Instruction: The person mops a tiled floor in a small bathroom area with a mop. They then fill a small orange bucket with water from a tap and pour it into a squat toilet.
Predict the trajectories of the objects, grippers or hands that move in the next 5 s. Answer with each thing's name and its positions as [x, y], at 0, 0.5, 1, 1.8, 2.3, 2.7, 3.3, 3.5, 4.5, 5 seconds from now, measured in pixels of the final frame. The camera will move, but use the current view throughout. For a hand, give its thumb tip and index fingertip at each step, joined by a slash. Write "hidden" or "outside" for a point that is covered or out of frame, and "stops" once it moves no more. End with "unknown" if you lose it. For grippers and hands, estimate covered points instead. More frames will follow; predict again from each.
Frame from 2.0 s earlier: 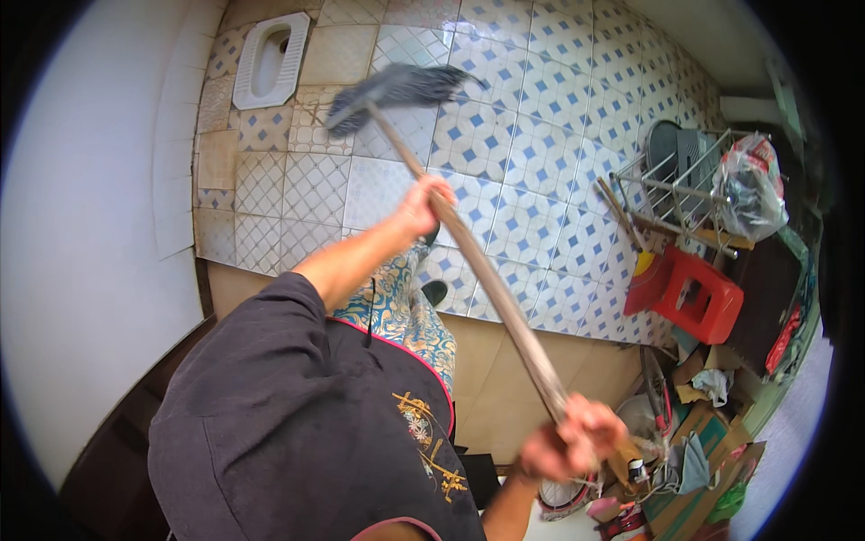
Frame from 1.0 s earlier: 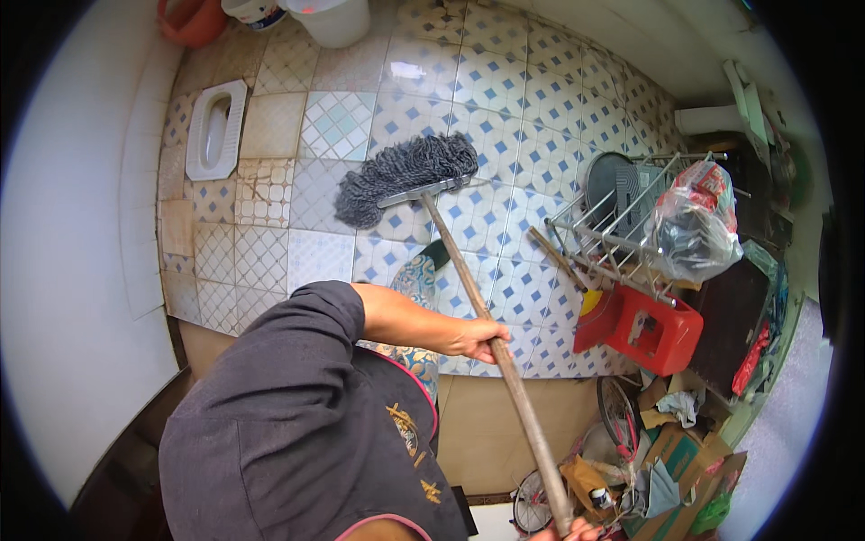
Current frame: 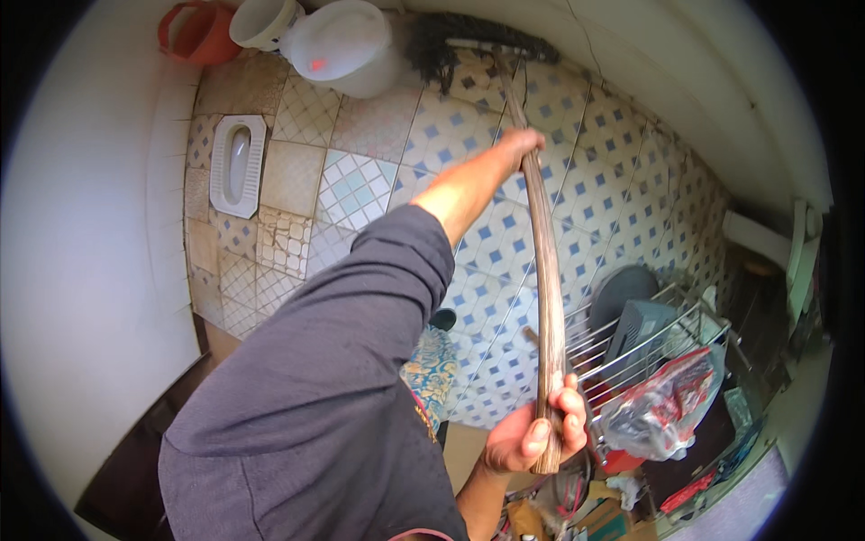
gray string mop with wooden handle: [537, 196] [471, 285] [410, 313] [279, 207] [435, 265] [492, 201] [544, 382] [563, 413] [700, 311] [721, 323]
left hand: [539, 145]/[533, 145] [506, 264]/[505, 267] [464, 299]/[467, 304] [306, 164]/[312, 169] [477, 267]/[474, 271] [521, 158]/[514, 161] [546, 310]/[542, 312] [568, 353]/[563, 353] [678, 298]/[671, 292] [701, 309]/[694, 302]
right hand: [534, 431]/[571, 422] outside/[618, 539] outside [301, 377]/[315, 341] outside [416, 432]/[445, 429] outside outside [690, 429]/[699, 425] [717, 440]/[722, 436]

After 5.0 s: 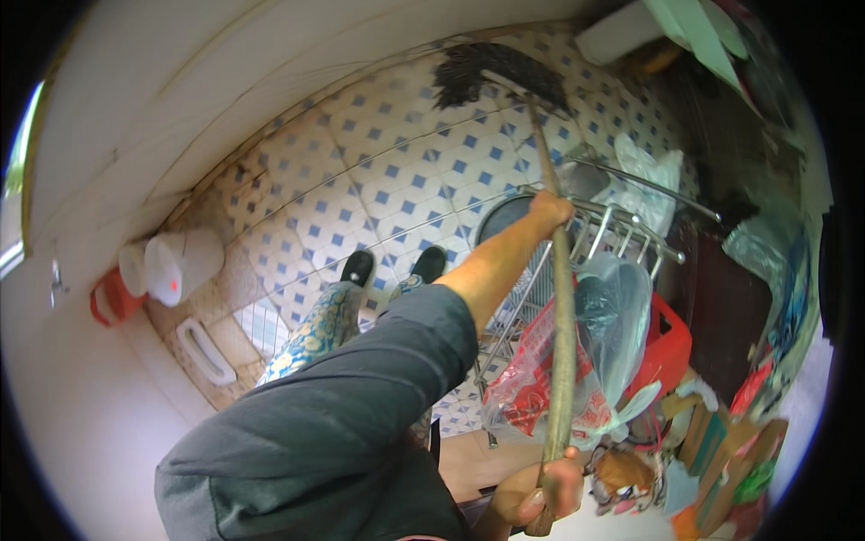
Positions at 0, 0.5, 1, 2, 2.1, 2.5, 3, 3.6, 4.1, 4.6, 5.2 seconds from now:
gray string mop with wooden handle: [560, 243] [437, 203] [233, 263] [269, 380] [285, 377] [271, 314] [198, 303] [236, 410] [229, 410] [175, 388] [166, 337]
left hand: [568, 212]/[558, 209] [509, 209]/[508, 215] [320, 223]/[330, 228] [279, 330]/[286, 331] [297, 322]/[303, 321] [343, 271]/[345, 274] [233, 239]/[240, 241] [287, 360]/[289, 362] [265, 372]/[266, 374] [179, 355]/[184, 352] [155, 338]/[157, 337]
right hand: [529, 493]/[552, 482] outside outside [302, 486]/[277, 466] [335, 518]/[321, 486] outside [194, 474]/[204, 464] outside [230, 529]/[234, 521] [167, 436]/[170, 431] unknown

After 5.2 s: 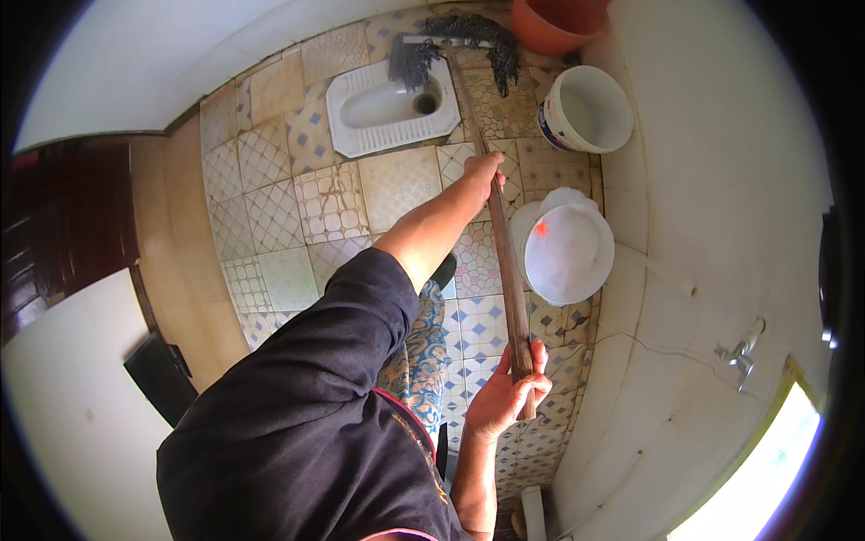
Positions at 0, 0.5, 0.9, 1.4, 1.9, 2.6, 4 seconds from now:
gray string mop with wooden handle: [496, 210] [477, 120] [383, 100] [218, 131] [195, 181] [263, 211] [156, 291]
left hand: [501, 157]/[500, 165] [489, 88]/[487, 93] [414, 81]/[415, 90] [249, 111]/[250, 117] [212, 170]/[213, 175] [328, 199]/[337, 210] [196, 262]/[200, 268]

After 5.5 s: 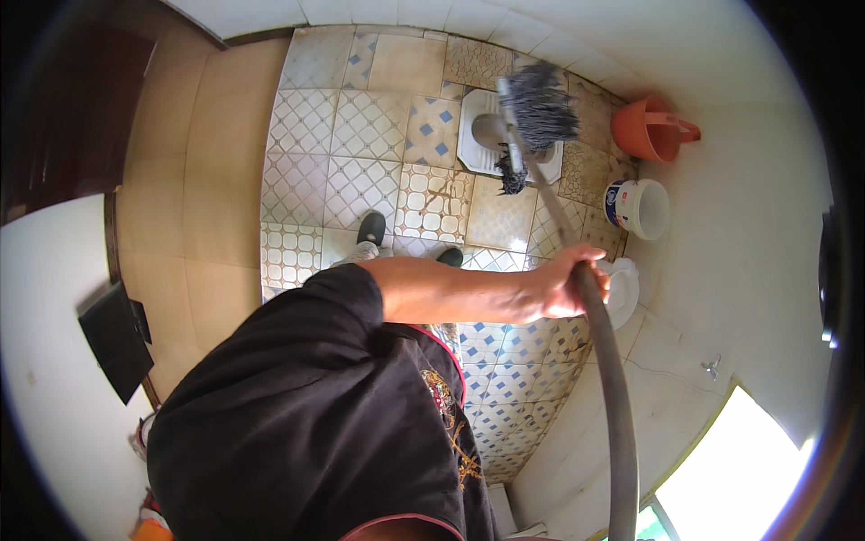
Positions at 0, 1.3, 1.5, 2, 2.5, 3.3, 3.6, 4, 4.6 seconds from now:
gray string mop with wooden handle: [568, 237] [362, 209] [297, 145] [188, 116] [167, 164] [158, 136] [178, 132] [186, 197] [220, 312]
left hand: [598, 250]/[592, 261] [423, 232]/[416, 232] [366, 164]/[363, 169] [220, 94]/[217, 101] [218, 155]/[216, 164] [213, 107]/[212, 115] [223, 108]/[226, 112] [232, 184]/[233, 186] [247, 283]/[247, 288]
right hand: outside [448, 534]/[470, 527] [353, 471]/[387, 461] [146, 171]/[144, 157] [81, 173]/[101, 156] [20, 335]/[58, 325] [99, 210]/[114, 190] [85, 189]/[111, 172] [167, 352]/[179, 329]

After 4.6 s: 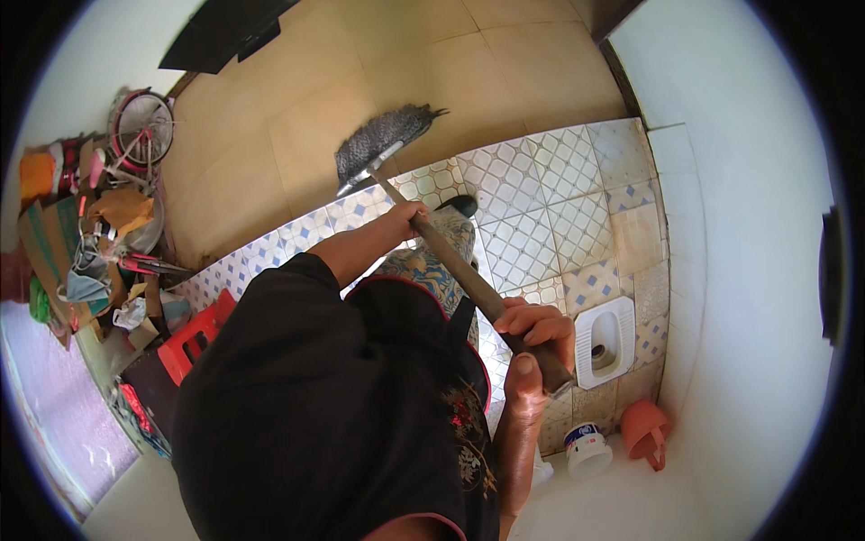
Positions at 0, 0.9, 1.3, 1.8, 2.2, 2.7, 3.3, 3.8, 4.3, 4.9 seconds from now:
gray string mop with wooden handle: [435, 241] [338, 209] [313, 215] [396, 276] [487, 348] [523, 352] [379, 188] [475, 190] [436, 218] [441, 340]
left hand: [425, 206]/[420, 208] [377, 195]/[377, 198] [368, 195]/[363, 203] [459, 231]/[454, 234] [532, 400]/[528, 400] [547, 406]/[543, 404] [417, 171]/[415, 175] [444, 165]/[442, 173] [519, 276]/[511, 284] [471, 308]/[467, 314]
right hand: [521, 355]/[535, 339] [240, 316]/[281, 301] [189, 340]/[208, 334] outside outside outside [235, 252]/[311, 266] unknown

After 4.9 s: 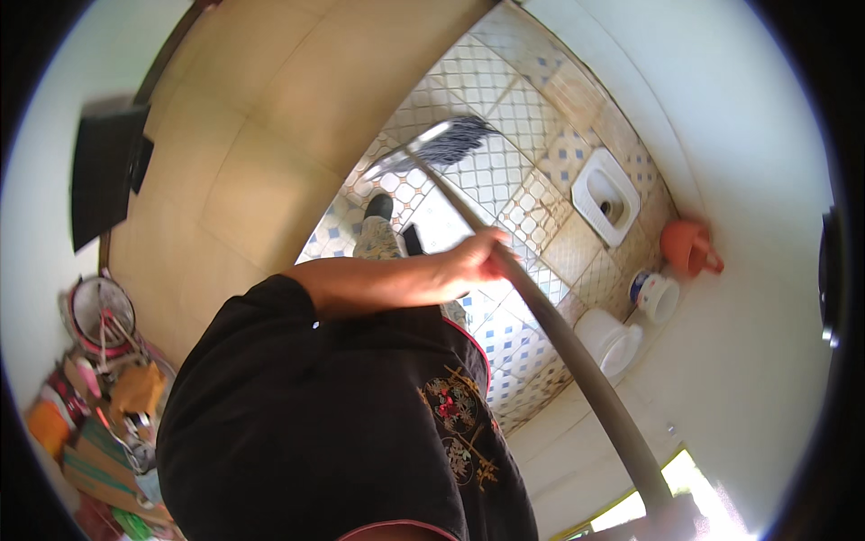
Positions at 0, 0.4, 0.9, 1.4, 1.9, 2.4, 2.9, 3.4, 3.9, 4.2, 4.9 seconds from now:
gray string mop with wooden handle: [514, 270] [537, 324] [599, 341] [670, 332] [647, 384] [566, 411] [615, 358] [666, 298] [655, 252] [621, 247] [558, 406]
left hand: [502, 234]/[501, 241] [501, 263]/[493, 268] [565, 285]/[557, 289] [647, 302]/[642, 299] [633, 404]/[628, 402] [541, 432]/[538, 430] [590, 362]/[587, 359] [656, 278]/[655, 277] [632, 218]/[629, 217] [585, 198]/[582, 198] [526, 412]/[522, 413]
right hand: [663, 513]/[654, 495] [607, 461]/[609, 451] [632, 451]/[630, 445] [683, 434]/[673, 435] [622, 535]/[618, 531] [535, 539]/outside [578, 462]/[578, 456] [662, 364]/[662, 358] [669, 338]/[673, 325] [651, 332]/[657, 316] [523, 521]/[527, 514]

